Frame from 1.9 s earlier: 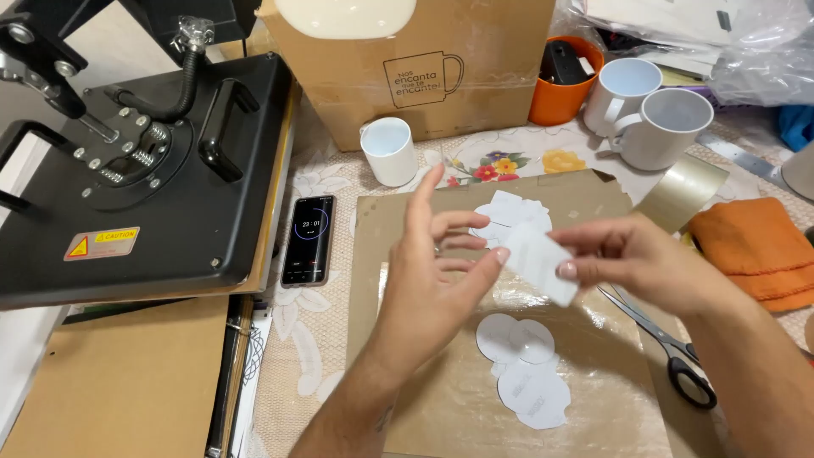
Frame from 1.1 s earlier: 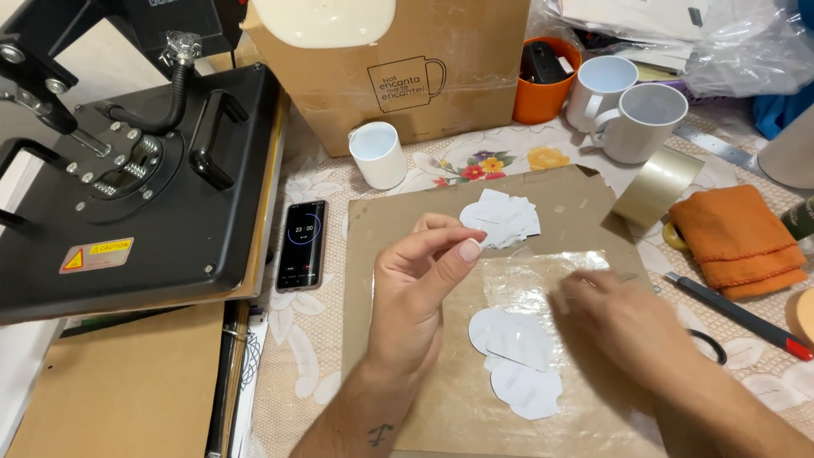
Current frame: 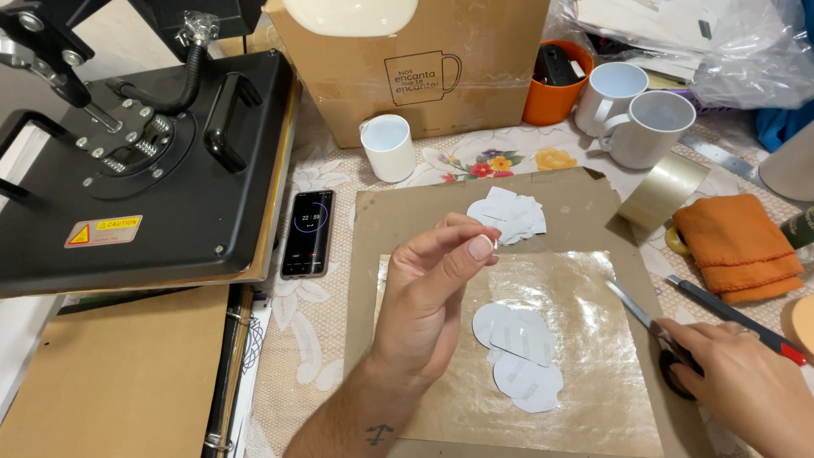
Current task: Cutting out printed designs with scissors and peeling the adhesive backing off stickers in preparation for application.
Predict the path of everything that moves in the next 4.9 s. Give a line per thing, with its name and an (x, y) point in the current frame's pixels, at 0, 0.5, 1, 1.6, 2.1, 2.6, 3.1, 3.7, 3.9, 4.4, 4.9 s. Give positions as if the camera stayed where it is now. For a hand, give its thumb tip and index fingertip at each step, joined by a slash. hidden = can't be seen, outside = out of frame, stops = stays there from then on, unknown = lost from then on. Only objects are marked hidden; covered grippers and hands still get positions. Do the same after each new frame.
black-handled scissors: (661, 333) (725, 296) hidden hidden (666, 249) (666, 232) (618, 255) (519, 377) (531, 368) (540, 352) (564, 299)
strip of clear tape: (493, 242) (509, 243) (508, 233) (511, 231) (514, 229) (525, 242) (534, 253) (519, 246) (531, 253) (532, 254) (431, 134)
left hand: (486, 248)/(488, 236) (494, 256)/(497, 243) (490, 257)/(495, 244) (492, 292)/(393, 175) (415, 256)/(495, 233) (454, 267)/(486, 229) (521, 271)/(520, 245) (504, 258)/(511, 254) (518, 265)/(531, 258) (521, 262)/(536, 255) (506, 249)/(426, 151)
right hand: (680, 368)/(663, 321) (662, 347)/(686, 289) (570, 275)/(610, 258) (569, 265)/(612, 266) (573, 258)/(600, 249) (556, 256)/(609, 251) (552, 280)/(590, 267) (517, 391)/(541, 354) (517, 382)/(541, 354) (515, 375)/(543, 354) (560, 299)/(587, 300)

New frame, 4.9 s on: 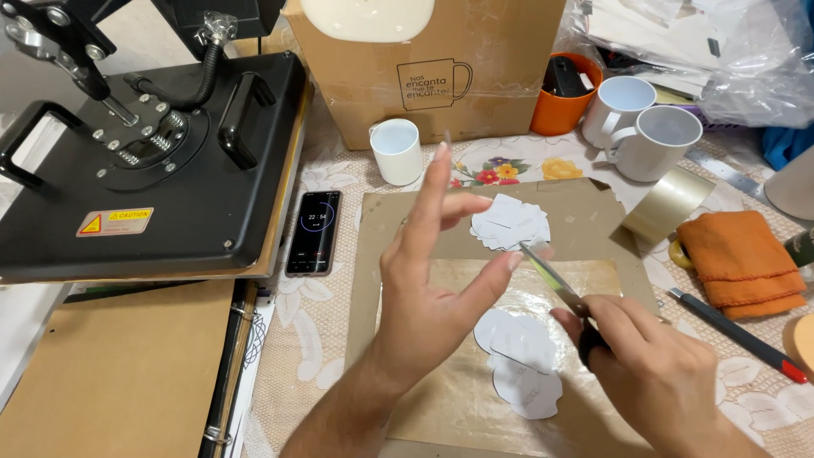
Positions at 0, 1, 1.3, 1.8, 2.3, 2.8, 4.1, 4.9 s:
black-handled scissors: (572, 303) (617, 302) (603, 261) stops
rectangular white paper cutout: (523, 342) (523, 342) (523, 342) (545, 312) (556, 288) (570, 291) (521, 392) (520, 374)
strip of clear tape: (445, 140) (435, 135) (429, 130) (489, 174) (490, 184) (498, 187) (484, 198) (457, 214)
left hand: (513, 255)/(440, 156) (504, 248)/(427, 149) (500, 249)/(423, 155) (517, 294)/(481, 173) (522, 296)/(490, 188) (535, 290)/(493, 186) (493, 247)/(479, 200) (456, 262)/(447, 219)
right hand: (564, 307)/(590, 309) (637, 340)/(643, 314) (542, 380)/(549, 341) (570, 319)/(548, 314) (587, 293)/(541, 284) (593, 299)/(556, 286) (527, 381)/(518, 386) (489, 226)/(514, 209)

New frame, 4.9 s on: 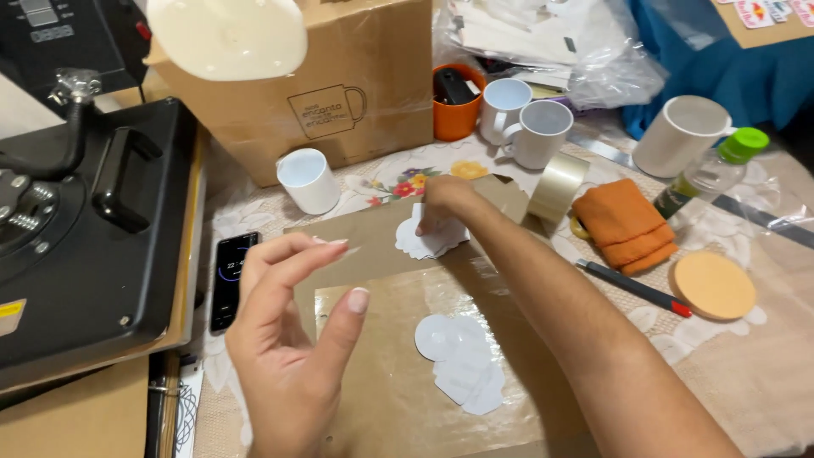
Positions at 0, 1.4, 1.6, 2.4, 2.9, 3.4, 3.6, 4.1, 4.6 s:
black-handled scissors: (499, 256) (499, 256) (499, 256) (499, 256) (499, 256) (499, 256) (532, 287) (547, 284) (480, 382)
small white paper cutout: (432, 233) (449, 339) stops
strip of clear tape: (350, 244) (450, 277) (450, 271) (455, 287) (458, 297) (427, 286) (436, 286) (447, 287) (462, 289)
left hand: (358, 291)/(341, 250) (419, 322)/(439, 290) (428, 323)/(443, 287) (422, 315)/(415, 264) (441, 308)/(436, 301) (425, 295)/(423, 285) (435, 299)/(434, 285) (444, 297)/(446, 292) (454, 299)/(465, 288)
right hand: (416, 236)/(436, 215) (518, 290)/(486, 261) (479, 295)/(461, 266) (490, 290)/(492, 294) (481, 298)/(483, 297) (546, 295)/(537, 269) (563, 307)/(562, 291) (558, 304)/(558, 271) (485, 402)/(487, 348)

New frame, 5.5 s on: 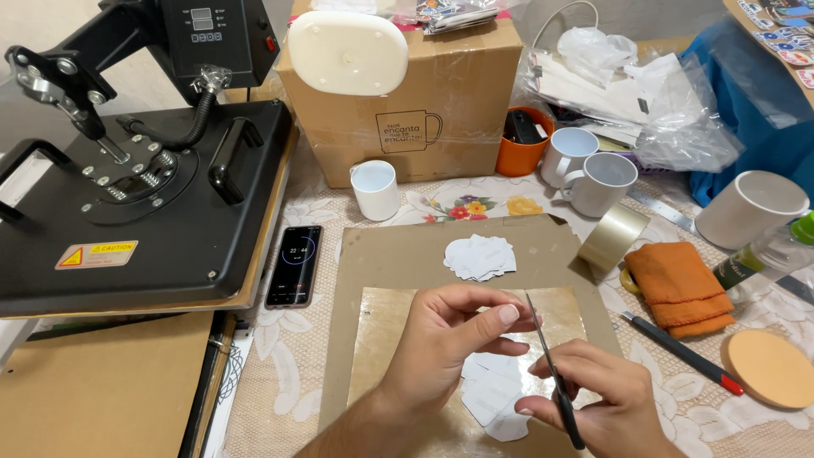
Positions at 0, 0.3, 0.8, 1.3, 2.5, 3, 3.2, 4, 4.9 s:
black-handled scissors: (555, 378) (569, 346) (563, 346) (581, 335) (583, 369) stops
small white paper cutout: (499, 365) (499, 365) (499, 365) (499, 365) (504, 297) (505, 290) (506, 291) (506, 291) (500, 297)
left hand: (514, 311)/(524, 311) (490, 292)/(491, 273) (497, 299)/(469, 225) (493, 292)/(448, 213) (483, 305)/(449, 229) (494, 302)/(460, 235) (495, 299)/(467, 246) (495, 298)/(439, 226) (491, 294)/(440, 218)
right hand: (518, 413)/(538, 379) (539, 358)/(564, 341) (564, 345)/(583, 338) (597, 369)/(594, 333) (511, 301)/(504, 310) (533, 288)/(495, 278) (534, 291)/(498, 276) (506, 311)/(486, 285) (497, 306)/(492, 274)

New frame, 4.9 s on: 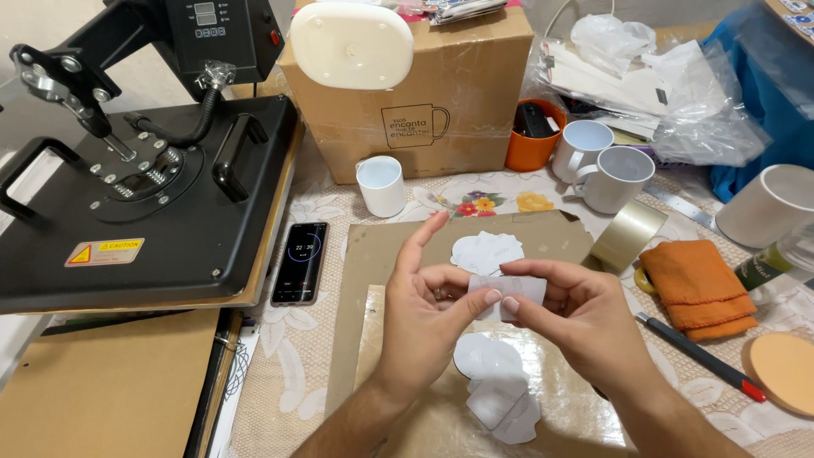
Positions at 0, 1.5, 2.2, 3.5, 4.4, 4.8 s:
round white paper cutout: hidden (476, 248) (494, 356) stops
irregular white paper cutout: hidden hidden hidden (489, 250) (479, 243) (484, 230)
left hand: (499, 292)/(446, 214) (418, 268)/(410, 229) (477, 291)/(491, 275) (485, 270)/(486, 220) (478, 256)/(467, 232) (471, 225)/(475, 225)
right hand: (505, 304)/(500, 270) (495, 241)/(491, 226) (509, 282)/(491, 263) (593, 276)/(599, 273) (561, 254)/(563, 228) (499, 234)/(517, 188)

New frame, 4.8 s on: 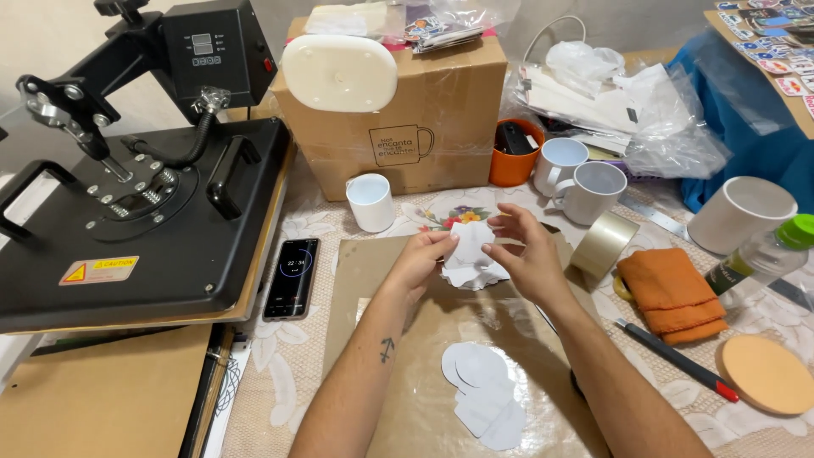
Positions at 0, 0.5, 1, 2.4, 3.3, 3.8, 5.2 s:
irregular white paper cutout: (471, 246) (472, 258) (478, 255) (489, 402) stops
white paper cutout with faint text: hidden hidden hidden (491, 256) (520, 257) (499, 259) (428, 232)
left hand: (459, 241)/(463, 240) (462, 244)/(467, 241) (449, 243)/(452, 243) (476, 287)/(480, 222) (459, 229)/(483, 221) (478, 250)/(503, 254) (441, 249)/(432, 224)
right hand: (484, 249)/(500, 205) (486, 250)/(491, 205) (510, 236)/(531, 195) (496, 295)/(516, 215) (521, 294)/(559, 217) (531, 274)/(531, 273) outside

